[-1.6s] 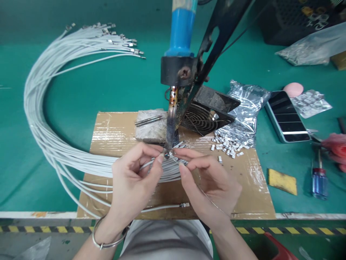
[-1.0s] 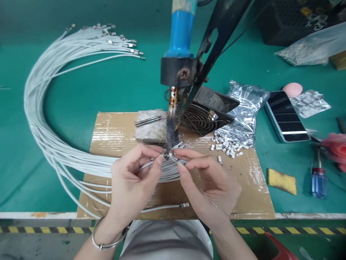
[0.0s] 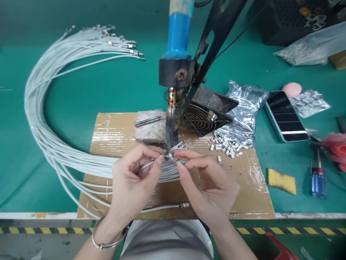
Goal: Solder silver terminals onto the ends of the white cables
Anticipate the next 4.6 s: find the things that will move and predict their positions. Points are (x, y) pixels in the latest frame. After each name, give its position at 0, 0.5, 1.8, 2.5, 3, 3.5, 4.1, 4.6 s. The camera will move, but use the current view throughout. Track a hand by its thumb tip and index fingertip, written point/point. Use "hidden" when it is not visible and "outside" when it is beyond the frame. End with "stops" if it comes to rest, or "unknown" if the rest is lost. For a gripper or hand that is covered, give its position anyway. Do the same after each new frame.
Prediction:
white cable with soldered terminal: (148, 165) (148, 165) (146, 166) (156, 215) (161, 210) (161, 210) hidden hidden
white cable: hidden hidden hidden (105, 189) (149, 203) (157, 218) (163, 200) (159, 194)
thin solder wire: (200, 186) (200, 185) (199, 187) (256, 172) (251, 170) (249, 187) (255, 190) (222, 192)
small silver terminal: (220, 159) (220, 159) (220, 159) (220, 159) (220, 159) (219, 158) (221, 158) (192, 173)
left hand: (163, 158)/(164, 163) (162, 159)/(162, 165) (160, 160)/(162, 166) (166, 211)/(172, 223) (135, 201)/(133, 198) (147, 212)/(147, 223) (173, 199)/(175, 203) (175, 187)/(169, 189)
right hand: (178, 167)/(179, 174) (178, 167)/(178, 172) (176, 169)/(177, 174) (284, 163)/(235, 159) (263, 162)/(226, 158) (220, 159)/(219, 160) (222, 162)/(220, 158) (192, 175)/(193, 179)

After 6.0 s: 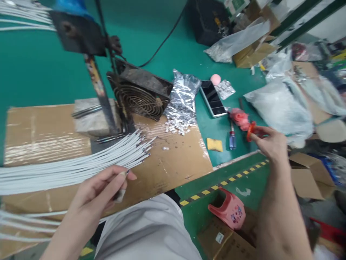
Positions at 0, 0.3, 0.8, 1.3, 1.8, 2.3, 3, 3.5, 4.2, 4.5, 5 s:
white cable: (112, 181) (98, 187) (93, 197) (90, 199) (84, 207) (76, 201) (80, 204) (76, 216) (89, 206) (87, 203) (85, 205)
thin solder wire: hidden hidden (180, 204) (175, 206) (175, 198) (175, 191) (172, 202) (174, 199) (177, 196) (176, 197) (176, 199)
red-handled scissors: (251, 131) (259, 136) (138, 199) (137, 198) (175, 171) (145, 194) (133, 202) (204, 162) (139, 202) stops
left hand: (137, 173)/(133, 181) (129, 174)/(133, 183) (127, 180)/(131, 189) (129, 182)/(132, 188) (121, 184)/(127, 192) (117, 180)/(120, 192) (123, 182)/(123, 191) (116, 189)/(120, 197) (126, 186)/(129, 193) (124, 183)/(125, 192) (122, 185)/(124, 195)
right hand: (254, 124)/(253, 129) (247, 132)/(252, 139) (144, 185)/(164, 194) (150, 183)/(161, 198) (168, 159)/(172, 184) (147, 180)/(162, 189) (149, 187)/(160, 195) (201, 151)/(206, 173) (148, 192)/(160, 194) (149, 190)/(161, 195) (151, 192)/(160, 196)

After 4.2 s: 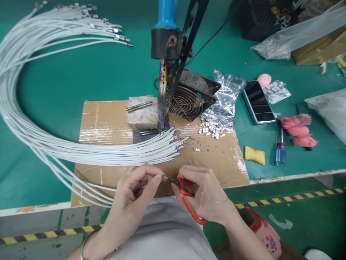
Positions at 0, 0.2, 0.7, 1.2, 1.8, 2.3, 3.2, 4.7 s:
white cable: (147, 183) (147, 181) (146, 182) (146, 185) (138, 188) (152, 186) (146, 182) (147, 183)
thin solder wire: (211, 199) (210, 200) (209, 202) (205, 204) (209, 200) (212, 195) (211, 190) (207, 202)
red-handled scissors: (187, 192) (186, 192) (185, 192) (182, 192) (248, 171) (195, 186) (196, 185) (186, 193)
left hand: (164, 175)/(165, 183) (164, 172)/(162, 181) (162, 174)/(162, 183) (161, 176)/(162, 185) (155, 177)/(156, 187) (167, 181)/(165, 196) (165, 173)/(158, 186) (163, 176)/(164, 180)
right hand: (178, 187)/(193, 192) (180, 186)/(194, 193) (181, 188)/(192, 194) (178, 182)/(190, 198) (228, 159)/(220, 187) (171, 174)/(184, 190) (174, 176)/(179, 186) (172, 185)/(193, 194)

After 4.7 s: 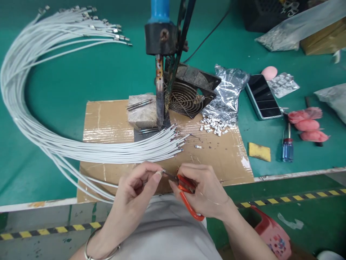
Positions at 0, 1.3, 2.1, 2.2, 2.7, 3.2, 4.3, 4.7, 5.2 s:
white cable: (148, 179) (147, 177) (147, 177) (147, 176) (149, 177) (147, 175) (143, 172) (145, 170) (148, 169)
thin solder wire: (208, 198) (307, 162) (195, 182) (195, 182) (200, 182) (191, 182) (224, 165) (224, 174) (221, 171)
red-handled scissors: (185, 188) (254, 138) (257, 137) stops
left hand: (163, 173)/(164, 177) (161, 166)/(159, 181) (163, 165)/(156, 183) (164, 165)/(156, 183) (162, 169)/(156, 186) (160, 168)/(157, 184) (158, 165)/(156, 169) (160, 162)/(158, 165) (161, 163)/(159, 166)
right hand: (173, 181)/(194, 191) (259, 128)/(266, 141) (161, 171)/(157, 171) (161, 171)/(158, 172) (164, 174)/(162, 182) (163, 172)/(160, 178) (202, 142)/(200, 152) (198, 148)/(199, 154) (196, 144)/(196, 148)

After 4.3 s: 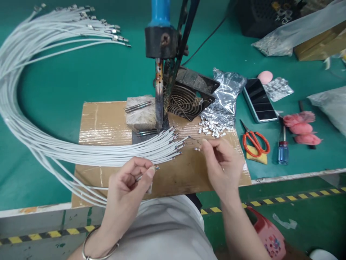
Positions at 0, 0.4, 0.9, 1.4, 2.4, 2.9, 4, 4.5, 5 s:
white cable: (141, 176) (143, 174) (146, 173) (147, 177) (147, 179) (146, 179) (147, 176) (143, 164) (142, 156)
thin solder wire: (222, 168) (222, 177) (219, 174) (207, 180) (209, 179) (204, 179) (203, 182) (195, 166) (191, 179)
small silver terminal: (197, 149) (195, 149) (192, 146) (173, 164) (171, 166) (169, 169) (171, 168) (163, 154) (160, 144)
left hand: (156, 169)/(154, 173) (159, 166)/(156, 169) (160, 166)/(158, 170) (165, 169)/(159, 176) (164, 174)/(158, 182) (163, 174)/(160, 178) (163, 173)/(162, 179) (157, 160)/(155, 164) (157, 153)/(154, 155)
right hand: (201, 144)/(199, 155) (196, 150)/(197, 157) (195, 146)/(194, 151) (172, 166)/(169, 167) (173, 169)/(165, 171) (165, 170)/(167, 170) (173, 165)/(167, 162) (190, 159)/(188, 166) (163, 167)/(172, 174)

